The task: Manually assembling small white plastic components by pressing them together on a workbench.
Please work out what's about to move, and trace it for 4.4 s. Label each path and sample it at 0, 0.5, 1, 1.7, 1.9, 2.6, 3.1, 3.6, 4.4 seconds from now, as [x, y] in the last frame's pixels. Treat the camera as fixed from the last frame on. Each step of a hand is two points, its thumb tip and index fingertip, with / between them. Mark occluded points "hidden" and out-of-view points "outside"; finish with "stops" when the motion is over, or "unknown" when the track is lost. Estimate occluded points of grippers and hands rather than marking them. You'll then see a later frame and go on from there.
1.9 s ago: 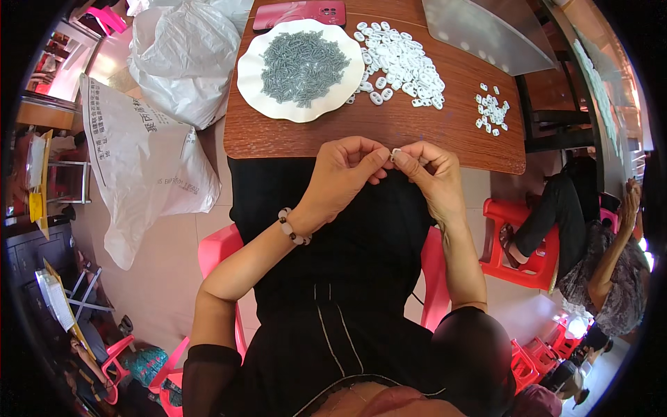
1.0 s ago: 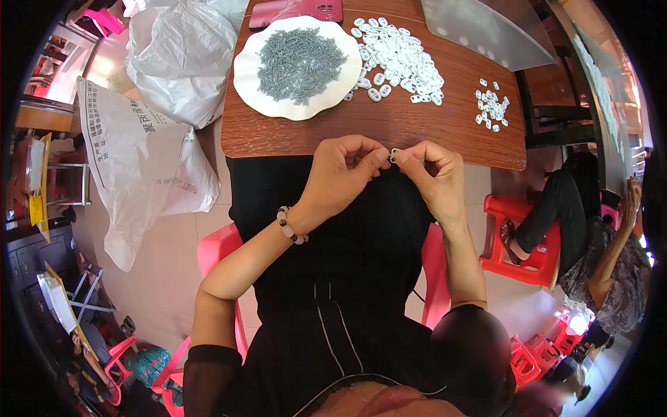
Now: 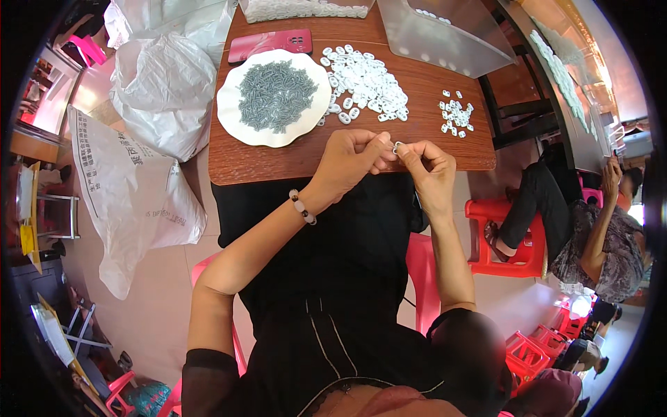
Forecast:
small white plastic insert: [397, 148] [393, 150] [396, 150] [423, 143] [424, 142] [416, 142] [413, 152] [407, 159] [410, 156]
white oval plastic shell: hidden hidden hidden hidden hidden [375, 96] [390, 141] [390, 149] [398, 148]
small metal spring: hidden hidden [391, 148] [419, 139] [420, 138] [411, 138] [408, 147] [403, 155] [405, 153]
left hand: [388, 138]/[391, 150] [386, 143]/[387, 150] [386, 146]/[386, 151] [400, 122]/[403, 113] [393, 118]/[395, 111] [377, 104]/[376, 91] [384, 137]/[387, 137] [382, 146]/[387, 146] [390, 145]/[394, 142]
right hand: [402, 148]/[400, 155] [398, 150]/[396, 156] [400, 150]/[397, 156] [429, 146]/[423, 150] [429, 145]/[422, 150] [422, 145]/[416, 151] [420, 152]/[414, 159] [410, 158]/[411, 170] [414, 156]/[415, 169]

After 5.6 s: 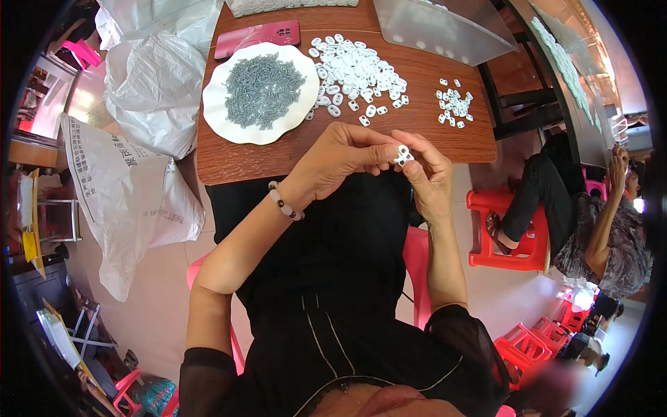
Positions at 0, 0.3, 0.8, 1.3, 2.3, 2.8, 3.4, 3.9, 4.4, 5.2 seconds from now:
small white plastic insert: [403, 160] [405, 161] [408, 157] [417, 146] hidden hidden hidden hidden hidden hidden
white oval plastic shell: [402, 151] [405, 153] [407, 151] [417, 141] [414, 140] [408, 137] [414, 119] [421, 101] [409, 108] hidden
left hand: [393, 147]/[397, 151] [393, 149]/[396, 156] [402, 147]/[400, 157] [409, 136]/[409, 149] [407, 139]/[409, 149] [400, 130]/[403, 142] [378, 122]/[387, 132] [376, 126]/[385, 134] [376, 129]/[385, 137] [374, 133]/[381, 142]
right hand: [403, 162]/[398, 133] [402, 167]/[399, 141] [403, 164]/[401, 135] [415, 150]/[404, 129] [412, 144]/[405, 128] [413, 144]/[406, 118] [413, 126]/[409, 111] [420, 107]/[412, 90] [410, 110]/[399, 95] [458, 15]/[461, 11]

